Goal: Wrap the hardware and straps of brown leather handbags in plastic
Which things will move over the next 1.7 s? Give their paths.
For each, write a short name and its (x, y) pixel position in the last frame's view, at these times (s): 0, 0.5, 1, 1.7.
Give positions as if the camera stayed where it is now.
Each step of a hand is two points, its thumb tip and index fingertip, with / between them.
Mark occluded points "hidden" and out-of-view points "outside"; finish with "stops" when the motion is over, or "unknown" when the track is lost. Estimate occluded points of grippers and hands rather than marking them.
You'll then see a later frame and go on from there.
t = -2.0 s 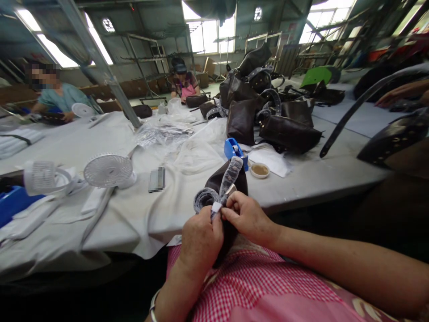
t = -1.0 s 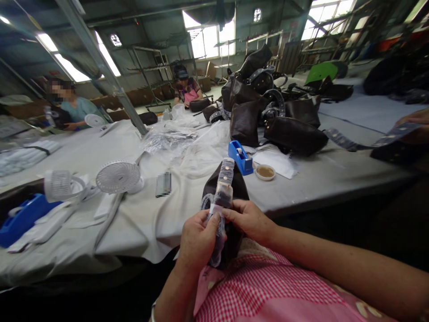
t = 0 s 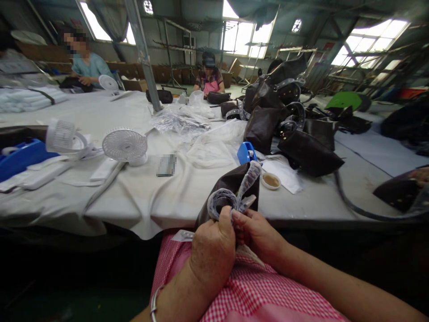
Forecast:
left hand: (225, 223)/(226, 208) (231, 222)/(232, 209) (231, 226)/(227, 211) (233, 229)/(223, 208)

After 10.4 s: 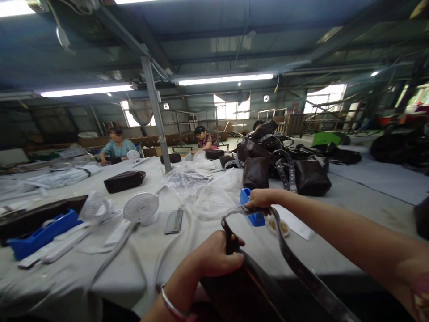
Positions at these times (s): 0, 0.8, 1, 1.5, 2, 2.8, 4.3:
brown leather handbag: (245, 286) (262, 286) (269, 293) (264, 283) (236, 273) (235, 267) (234, 267)
left hand: (238, 258)/(247, 245) (219, 209)/(226, 200) (245, 232)/(248, 221) (252, 217)/(250, 219) (223, 208)/(223, 209) (239, 240)/(247, 246) (253, 257)/(255, 266)
right hand: (239, 208)/(255, 210) (228, 142)/(223, 140) (230, 142)/(225, 140) (232, 144)/(226, 149) (249, 243)/(242, 223) (236, 224)/(243, 238) (231, 226)/(229, 218)

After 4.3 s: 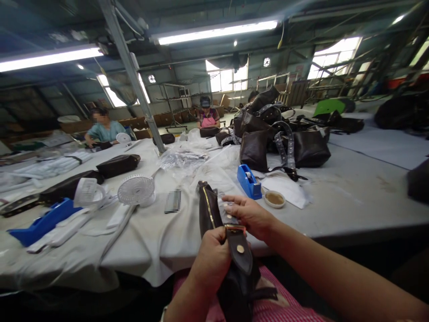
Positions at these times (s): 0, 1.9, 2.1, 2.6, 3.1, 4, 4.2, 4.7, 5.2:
brown leather handbag: (228, 246) (227, 238) (219, 236) (220, 237) (226, 244) stops
right hand: (225, 206)/(223, 198) (168, 172)/(154, 171) (181, 167)/(177, 169) (186, 180)/(190, 181) (204, 188)/(199, 187) (208, 188)/(206, 190) (208, 190)/(207, 193) (209, 192)/(209, 194) (211, 192)/(199, 188)

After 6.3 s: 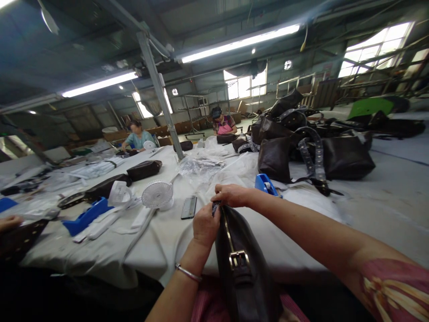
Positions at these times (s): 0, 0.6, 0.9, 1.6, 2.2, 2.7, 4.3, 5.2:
left hand: (217, 208)/(217, 209) (219, 210)/(217, 209) (221, 209)/(217, 209) (214, 206)/(216, 207) (215, 212)/(212, 210) (218, 219)/(214, 216) unknown
right hand: (221, 205)/(213, 203) (219, 204)/(218, 206) (221, 204)/(219, 203) (218, 200)/(217, 198) (215, 199)/(217, 197) (214, 200)/(217, 197) (216, 198)/(214, 200) (221, 201)/(209, 196)

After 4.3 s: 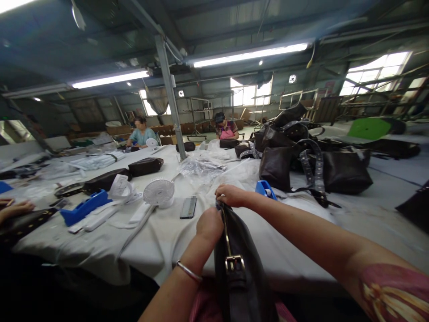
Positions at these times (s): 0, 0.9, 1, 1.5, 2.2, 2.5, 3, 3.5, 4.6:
right hand: (219, 198)/(218, 200) (224, 201)/(213, 196) (221, 207)/(208, 199) (219, 204)/(216, 202) (221, 199)/(220, 201) (222, 204)/(223, 206) (223, 201)/(223, 201) (220, 197)/(219, 200) (227, 196)/(213, 193)

